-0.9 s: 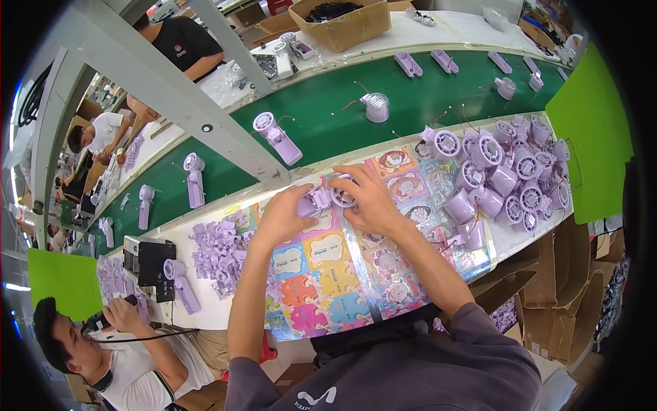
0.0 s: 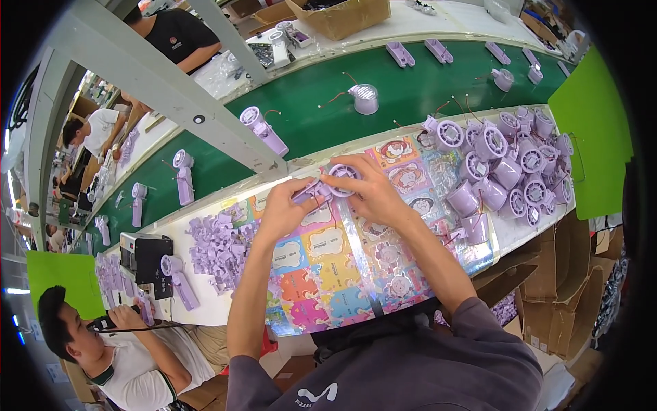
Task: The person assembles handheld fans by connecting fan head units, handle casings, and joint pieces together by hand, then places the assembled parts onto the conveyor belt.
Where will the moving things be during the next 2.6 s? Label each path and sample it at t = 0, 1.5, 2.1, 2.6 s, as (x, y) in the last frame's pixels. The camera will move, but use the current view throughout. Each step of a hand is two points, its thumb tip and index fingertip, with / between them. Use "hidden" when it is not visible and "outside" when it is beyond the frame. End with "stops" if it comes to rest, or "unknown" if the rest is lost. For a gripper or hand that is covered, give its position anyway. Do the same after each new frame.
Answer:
purple handheld fan with handle: (326, 188) (288, 105) stops
purple fan head unit with wires: (364, 99) (364, 99) (314, 210) (244, 330)
left hand: (318, 197)/(314, 180) (314, 92)/(300, 80) (333, 207)/(330, 189) (266, 320)/(264, 299)
right hand: (350, 193)/(323, 178) (354, 182)/(348, 158) (378, 152)/(382, 139) (286, 228)/(271, 211)

